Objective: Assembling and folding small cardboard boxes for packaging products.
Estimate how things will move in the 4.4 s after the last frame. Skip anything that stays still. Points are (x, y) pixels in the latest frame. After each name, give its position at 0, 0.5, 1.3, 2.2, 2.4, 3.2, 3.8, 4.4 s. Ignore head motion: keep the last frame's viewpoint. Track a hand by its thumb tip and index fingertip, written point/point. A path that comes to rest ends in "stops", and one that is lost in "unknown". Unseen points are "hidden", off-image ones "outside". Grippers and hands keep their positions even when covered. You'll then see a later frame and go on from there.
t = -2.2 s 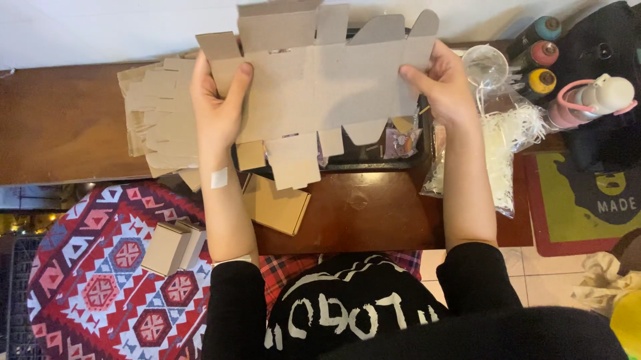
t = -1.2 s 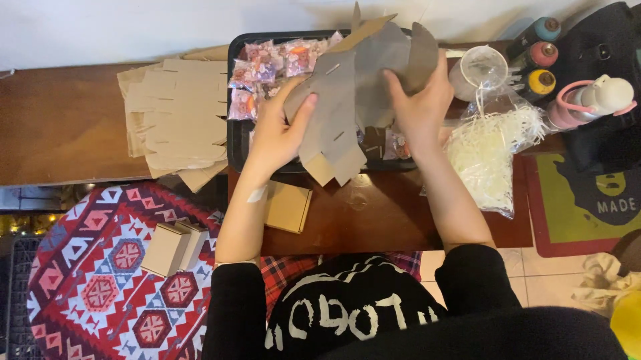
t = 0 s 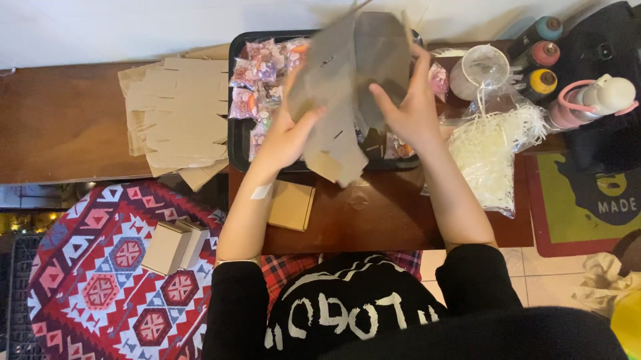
brown cardboard mailer box blank: (346, 95) (343, 83) (336, 92) (330, 89) (324, 89) (310, 65) (305, 65) (287, 79)
left hand: (322, 107)/(300, 62) (279, 89)/(285, 80) (277, 82)/(269, 60) (276, 79)/(279, 69) (258, 76)/(260, 68) (243, 67)/(247, 60) (234, 64)/(236, 56) (224, 73)/(230, 67)
right hand: (372, 89)/(405, 45) (454, 80)/(405, 61) (396, 84)/(381, 76) (445, 54)/(415, 45) (444, 48)/(418, 46) (414, 59)/(418, 29) (389, 92)/(393, 68) (424, 90)/(438, 13)

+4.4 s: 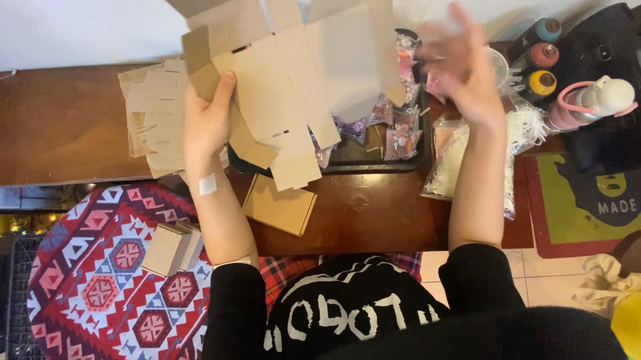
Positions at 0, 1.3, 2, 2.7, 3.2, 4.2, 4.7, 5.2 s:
brown cardboard mailer box blank: (290, 80) (348, 135) (327, 85) (340, 68) (345, 72) (388, 126) (386, 116) (401, 86)
left hand: (228, 74)/(234, 67) (307, 106)/(303, 81) (260, 82)/(265, 67) (284, 87)/(250, 53) (293, 92)/(272, 62) (315, 87)/(331, 94) (318, 90)/(329, 94) (353, 174)/(319, 58)
right hand: (427, 91)/(442, 16) (400, 86)/(401, 99) (381, 86)/(393, 48) (388, 83)/(391, 58) (407, 108)/(387, 75) (397, 113)/(387, 89) (403, 116)/(391, 88) (408, 117)/(393, 81)

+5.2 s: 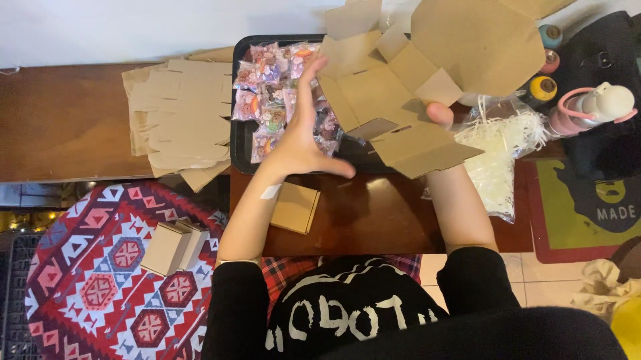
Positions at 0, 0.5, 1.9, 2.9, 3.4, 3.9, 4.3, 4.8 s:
brown cardboard mailer box blank: (399, 85) (346, 81) (343, 90) (351, 96) (357, 97) (357, 99) (354, 103) (341, 102)
left hand: (352, 171)/(317, 57) (333, 132)/(297, 59) (319, 140)/(323, 105) (329, 135)/(317, 96) (332, 143)/(333, 108) (328, 143)/(327, 96) (330, 137)/(331, 92) (291, 83)/(292, 80)
right hand: (407, 116)/(391, 80) (364, 120)/(363, 87) (378, 114)/(366, 65) (388, 97)/(388, 93) (396, 98)/(391, 91) (437, 84)/(431, 67) (398, 94)/(398, 87) (385, 82)/(378, 82)

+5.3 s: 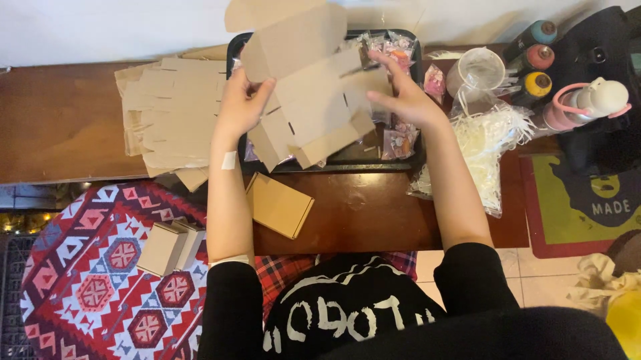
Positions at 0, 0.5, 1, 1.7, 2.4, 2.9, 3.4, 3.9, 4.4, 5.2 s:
brown cardboard mailer box blank: (311, 95) (312, 99) (341, 128) (336, 128) (337, 121) (328, 128) (321, 122) (346, 114) (343, 115) (352, 116)
left hand: (272, 82)/(267, 70) (271, 100)/(267, 71) (310, 171)/(320, 80) (304, 88)/(307, 90) (297, 79)/(298, 88) (298, 79)/(300, 87) (303, 89)/(317, 80) (320, 135)/(326, 83) (313, 121)/(326, 92) (315, 123)/(331, 93)
right hand: (370, 90)/(367, 56) (370, 84)/(365, 52) (369, 108)/(341, 87) (366, 75)/(378, 56) (374, 69)/(358, 48) (359, 79)/(356, 82) (338, 120)/(340, 87) (362, 95)/(369, 75) stops

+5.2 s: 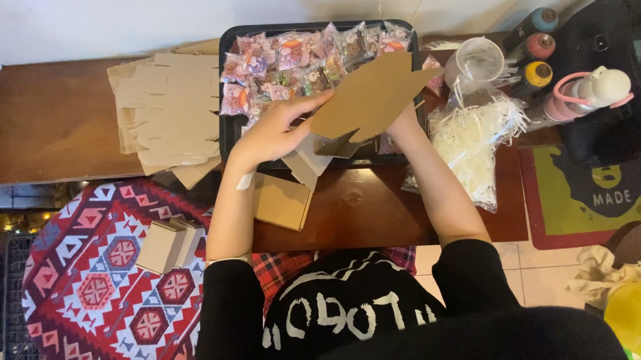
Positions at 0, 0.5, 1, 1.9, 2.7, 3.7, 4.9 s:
brown cardboard mailer box blank: (353, 112) (332, 117) (319, 114) (323, 85) (334, 86) (316, 90) (296, 107)
left hand: (315, 121)/(331, 90) (296, 121)/(315, 92) (277, 110)/(292, 80) (236, 62)/(278, 56) (298, 139)/(295, 83) (296, 83)/(290, 78) (284, 98)/(279, 79)
right hand: (360, 92)/(367, 70) (354, 106)/(353, 85) (358, 92)/(351, 89) (367, 91)/(368, 84) (367, 82)/(371, 60) (345, 97)/(356, 69) (335, 131)/(334, 99)

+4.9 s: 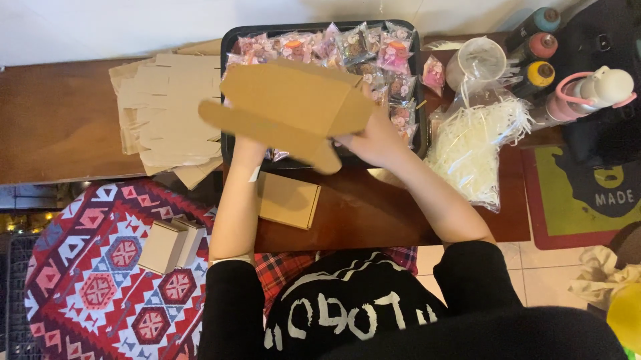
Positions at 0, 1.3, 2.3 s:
brown cardboard mailer box blank: (295, 110) (337, 99) (321, 123)
left hand: (283, 101)/(278, 82) (302, 95)/(284, 45) (281, 81)/(273, 62)
right hand: (334, 133)/(332, 102) (375, 72)/(378, 65) (368, 86)/(349, 76)

